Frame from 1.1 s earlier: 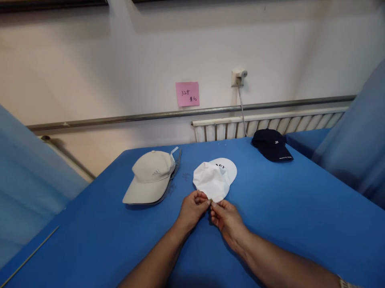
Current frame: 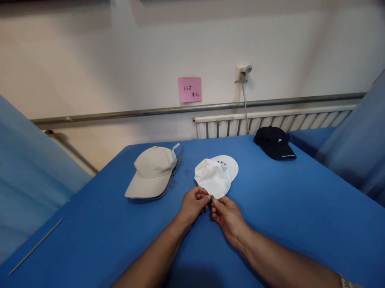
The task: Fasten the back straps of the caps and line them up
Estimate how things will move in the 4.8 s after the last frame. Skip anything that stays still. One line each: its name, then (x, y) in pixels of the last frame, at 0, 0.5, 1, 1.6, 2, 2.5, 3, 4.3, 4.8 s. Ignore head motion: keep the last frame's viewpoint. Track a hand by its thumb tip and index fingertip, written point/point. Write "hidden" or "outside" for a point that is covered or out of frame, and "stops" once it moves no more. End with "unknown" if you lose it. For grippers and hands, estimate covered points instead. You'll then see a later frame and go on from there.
right hand: (213, 198)/(213, 201) (217, 197)/(215, 199) (218, 194)/(215, 202) (219, 193)/(214, 202) (219, 196)/(215, 203) (216, 196)/(214, 200) (212, 199)/(213, 201) (215, 200)/(216, 202) (217, 199)/(218, 200)

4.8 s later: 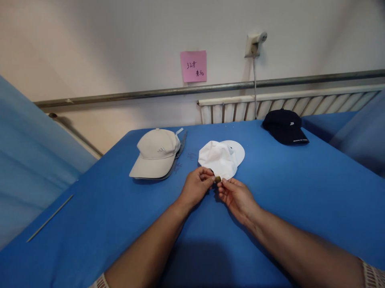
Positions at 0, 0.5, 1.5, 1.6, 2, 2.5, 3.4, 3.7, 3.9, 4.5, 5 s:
white baseball cap with black CK logo: (220, 159) (221, 157) (218, 156) (218, 156) (219, 159) (218, 159) (219, 154) (222, 161) (224, 162) (226, 168) (226, 170)
left hand: (218, 178)/(213, 177) (218, 185)/(224, 179) (211, 174)/(213, 176) (210, 173)/(212, 175) (214, 174)/(213, 182) (214, 179)/(214, 179) (201, 173)/(204, 172) (206, 183)/(210, 181) (213, 189)/(218, 188) (215, 180)/(209, 163) (218, 179)/(210, 168)
right hand: (221, 179)/(222, 181) (225, 175)/(226, 179) (223, 173)/(223, 175) (223, 174)/(223, 170) (221, 176)/(217, 175) (219, 178)/(219, 179) (231, 177)/(230, 175) (235, 179)/(231, 181) (226, 173)/(229, 177) (235, 164)/(239, 175) (231, 170)/(237, 179)

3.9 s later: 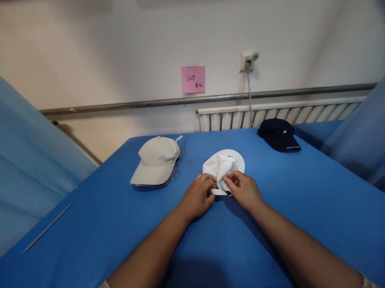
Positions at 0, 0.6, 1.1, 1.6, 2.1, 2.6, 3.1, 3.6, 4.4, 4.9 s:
white baseball cap with black CK logo: (223, 168) (225, 174) (224, 176) (226, 177) (223, 176) (220, 174) (223, 177) (221, 176) (215, 182) (216, 182)
left hand: (212, 195)/(217, 194) (215, 186)/(209, 169) (217, 185)/(209, 174) (217, 188)/(216, 186) (204, 179)/(205, 181) (199, 176)/(198, 177) (206, 181)/(204, 172) (199, 177)/(199, 175) (192, 173)/(191, 173) (201, 176)/(199, 173)
right hand: (225, 179)/(228, 183) (232, 170)/(237, 181) (229, 176)/(235, 185) (226, 178)/(233, 189) (240, 167)/(239, 173) (236, 169)/(237, 172) (237, 172)/(238, 175) (238, 171)/(239, 174) (231, 181)/(236, 186) (227, 179)/(231, 183)

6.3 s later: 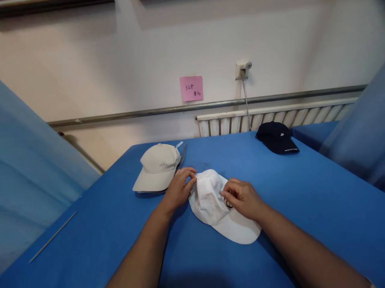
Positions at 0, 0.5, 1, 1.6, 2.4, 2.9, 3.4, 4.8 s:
white baseball cap with black CK logo: (218, 205) (222, 207) (227, 209) (227, 210) (226, 211) (228, 199) (226, 205) (216, 216)
left hand: (195, 179)/(195, 182) (203, 182)/(203, 186) (198, 176)/(201, 175) (204, 184)/(207, 182) (197, 175)/(198, 170) (203, 182)/(203, 176) (215, 183)/(218, 176) (200, 178)/(200, 178)
right hand: (223, 194)/(227, 199) (225, 184)/(226, 189) (234, 180)/(235, 183) (231, 181)/(232, 185) (229, 184)/(230, 187) (235, 175)/(236, 178) (225, 183)/(228, 187) (227, 188)/(224, 183)

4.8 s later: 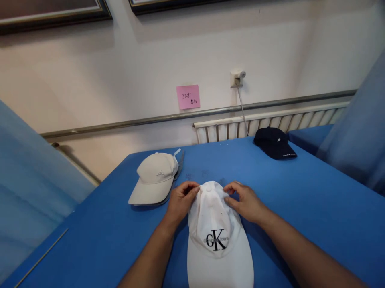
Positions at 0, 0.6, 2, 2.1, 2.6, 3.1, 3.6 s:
white baseball cap with black CK logo: (217, 230) (216, 230) (218, 221) (218, 221) (219, 221) (224, 210) (226, 207)
left hand: (199, 189)/(199, 189) (200, 189)/(199, 189) (188, 185)/(188, 182) (189, 190)/(189, 188) (190, 201)/(188, 206) (193, 193)/(191, 199) (212, 201)/(209, 205)
right hand: (227, 199)/(224, 193) (228, 199)/(224, 198) (234, 193)/(231, 193) (234, 193)/(231, 192) (234, 193)/(231, 193) (241, 184)/(238, 183) (247, 190)/(245, 190)

